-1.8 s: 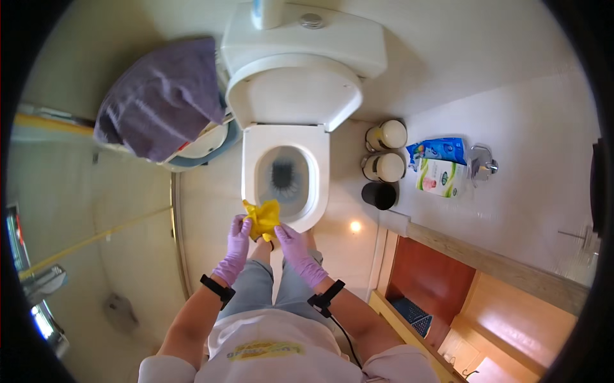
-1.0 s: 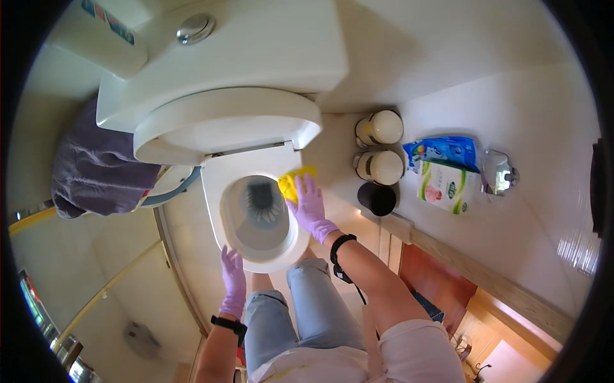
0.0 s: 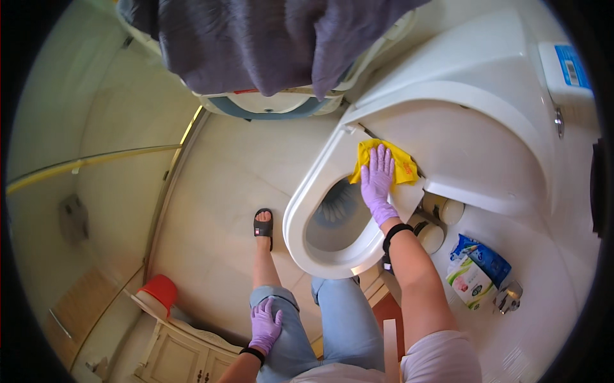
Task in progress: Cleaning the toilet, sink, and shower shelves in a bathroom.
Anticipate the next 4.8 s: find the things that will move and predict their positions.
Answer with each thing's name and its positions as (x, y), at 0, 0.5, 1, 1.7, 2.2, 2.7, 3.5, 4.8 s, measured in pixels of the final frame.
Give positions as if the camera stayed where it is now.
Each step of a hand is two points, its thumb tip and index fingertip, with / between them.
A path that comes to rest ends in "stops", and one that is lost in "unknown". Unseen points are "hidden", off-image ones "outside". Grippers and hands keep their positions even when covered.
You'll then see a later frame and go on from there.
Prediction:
yellow cleaning cloth: (386, 162) (334, 167) (300, 222) (388, 187) (314, 247) (319, 247) (237, 286) (216, 298)
chrome flush button: (559, 122) (559, 122) (559, 122) (559, 122) (559, 122) (559, 122) (522, 102) (527, 103)
left hand: (281, 313)/(270, 299) (280, 310)/(269, 296) (271, 310)/(262, 295) (266, 307)/(261, 290) (262, 301)/(255, 285) (299, 264)/(310, 250) (222, 307)/(229, 285) (205, 311)/(210, 291)
right hand: (362, 167)/(372, 148) (308, 191)/(304, 176) (285, 236)/(296, 220) (387, 211)/(382, 195) (313, 250)/(311, 251) (510, 219)/(510, 201) (520, 100)/(525, 99) (524, 106)/(529, 100)

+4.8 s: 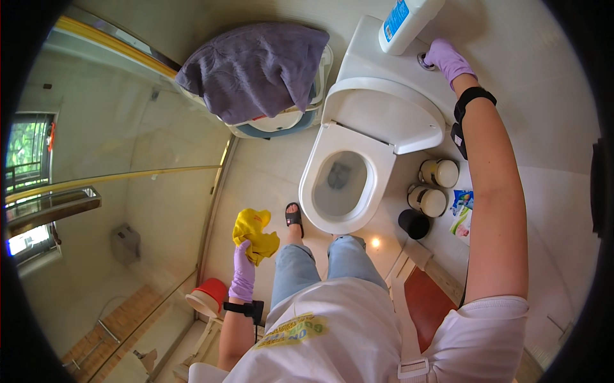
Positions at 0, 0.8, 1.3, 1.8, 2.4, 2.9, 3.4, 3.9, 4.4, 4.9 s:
yellow cleaning cloth: (254, 235) (259, 232) (263, 233) (263, 235) (264, 233) (289, 213) (325, 150) (379, 158) (328, 225) (319, 151)
left hand: (247, 242)/(251, 233) (253, 239)/(256, 230) (256, 240)/(258, 232) (257, 242)/(258, 233) (258, 240)/(259, 231) (290, 230)/(286, 220) (284, 262)/(274, 248) (298, 273)/(291, 262) (286, 274)/(283, 264) (293, 278)/(288, 270)
right hand: (426, 64)/(434, 57) (424, 63)/(435, 55) (422, 64)/(431, 55) (423, 62)/(432, 53) (423, 57)/(432, 54) (330, 201)/(331, 194) (322, 164)/(320, 154) (374, 165)/(378, 153) (319, 233)/(326, 220) (312, 163)/(311, 149)

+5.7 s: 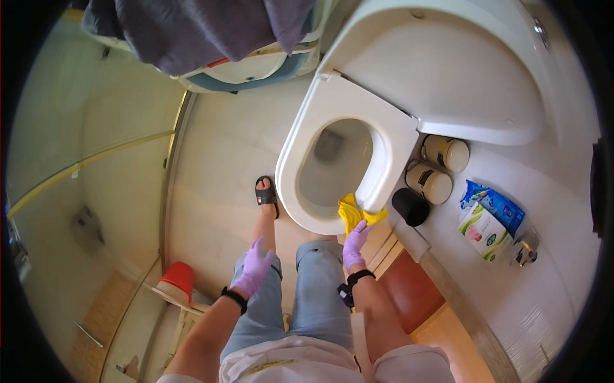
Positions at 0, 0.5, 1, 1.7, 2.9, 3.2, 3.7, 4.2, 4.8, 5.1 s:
yellow cleaning cloth: (357, 214) (348, 231) (378, 138) (383, 139) (315, 123) (296, 120) (287, 198) (385, 156) (353, 240) (400, 253)
white toilet seat: (342, 156) (337, 168) (350, 82) (382, 67) (397, 73) (397, 74) (402, 73) (418, 88) (407, 159) (368, 176)
left hand: (273, 252)/(264, 238) (276, 209)/(277, 211) (303, 11)/(340, 33) outside/(412, 19) (382, 5)/(412, 41) (376, 7)/(400, 42) outside/(387, 42) (399, 11)/(404, 61) (315, 145)/(322, 167) (291, 217)/(292, 217)
right hand: (366, 218)/(378, 216) (364, 239)/(358, 228) (380, 143)/(393, 138) (374, 134)/(389, 124) (364, 105)/(368, 103) (290, 100)/(290, 100) (273, 207)/(271, 204) (380, 169)/(380, 159) (356, 239)/(361, 229) (406, 251)/(412, 241)

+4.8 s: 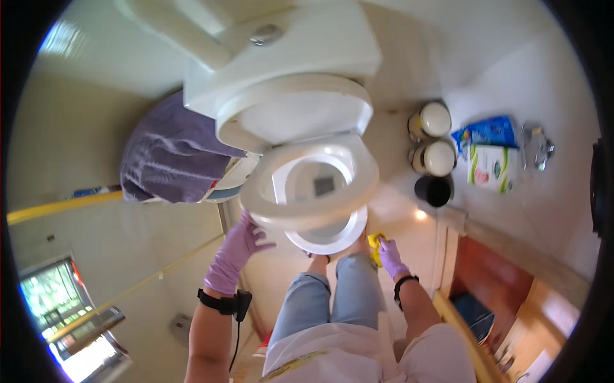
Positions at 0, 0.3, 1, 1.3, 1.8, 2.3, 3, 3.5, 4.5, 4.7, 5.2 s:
yellow cleaning cloth: (376, 249) (419, 239) (259, 99) (333, 96) (320, 45) (324, 41) (320, 40) (344, 51) (265, 86) (252, 106) (347, 95)
white toilet seat: (310, 182) (322, 201) (321, 194) stops
left hand: (244, 211)/(261, 218) (286, 252)/(294, 252) (331, 241)/(331, 243) (307, 250)/(312, 249) (283, 278)/(284, 275) (292, 284)/(294, 281) (296, 308)/(298, 306) (296, 313)/(298, 311) (307, 313)/(311, 311) (305, 314)/(309, 312) (295, 320)/(297, 317)
right hand: (379, 247)/(378, 237) (423, 234)/(425, 222) (289, 96)/(264, 80) (349, 83)/(341, 61) (288, 26)/(297, 14) (290, 31)/(297, 14) (289, 27)/(295, 12) (332, 30)/(339, 8) (275, 94)/(259, 78) (264, 107)/(243, 100) (356, 95)/(361, 77)

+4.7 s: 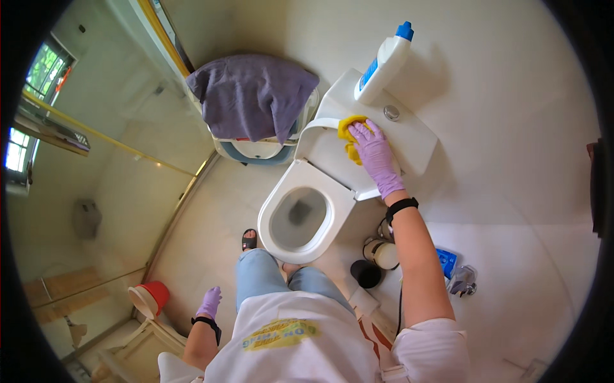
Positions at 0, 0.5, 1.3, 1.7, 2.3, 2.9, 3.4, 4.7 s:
yellow cleaning cloth: (353, 135) (389, 175) (341, 194) (289, 184) (328, 265) (342, 219) (269, 262) outside
left hand: (218, 286)/(221, 287) (212, 283)/(213, 282) (182, 292)/(184, 292) (181, 316)/(184, 319) (198, 331)/(201, 332) (227, 341)/(230, 340) (234, 358)/(236, 355) outside
right hand: (358, 142)/(352, 128) (393, 179)/(405, 173) (343, 190)/(354, 189) (285, 193)/(288, 181) (328, 273)/(322, 270) (334, 232)/(341, 219) (269, 265)/(269, 258) (197, 380)/(198, 377)

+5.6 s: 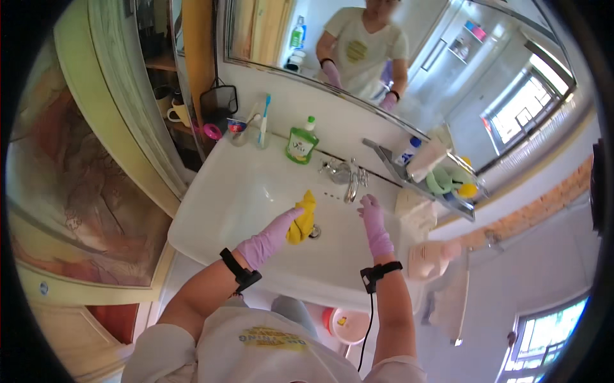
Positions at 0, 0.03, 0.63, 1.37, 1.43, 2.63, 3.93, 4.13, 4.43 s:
yellow cleaning cloth: (302, 218) (305, 217) (329, 217) (328, 222) (331, 228) (340, 223) (313, 215) (324, 214) (334, 219)
left hand: (300, 205)/(310, 208) (303, 205)/(312, 208) (328, 204)/(334, 208) (336, 222)/(330, 214) (335, 221)/(330, 212) (318, 216)/(309, 210) (303, 195)/(310, 196) (314, 197)/(314, 196) (342, 224)/(333, 204)
right hand: (362, 197)/(365, 194) (362, 192)/(367, 189) (355, 185)/(351, 185) (340, 206)/(339, 191) (338, 210)/(335, 196) (359, 206)/(354, 204) (349, 209)/(347, 213) (346, 207)/(346, 206) (341, 201)/(332, 203)

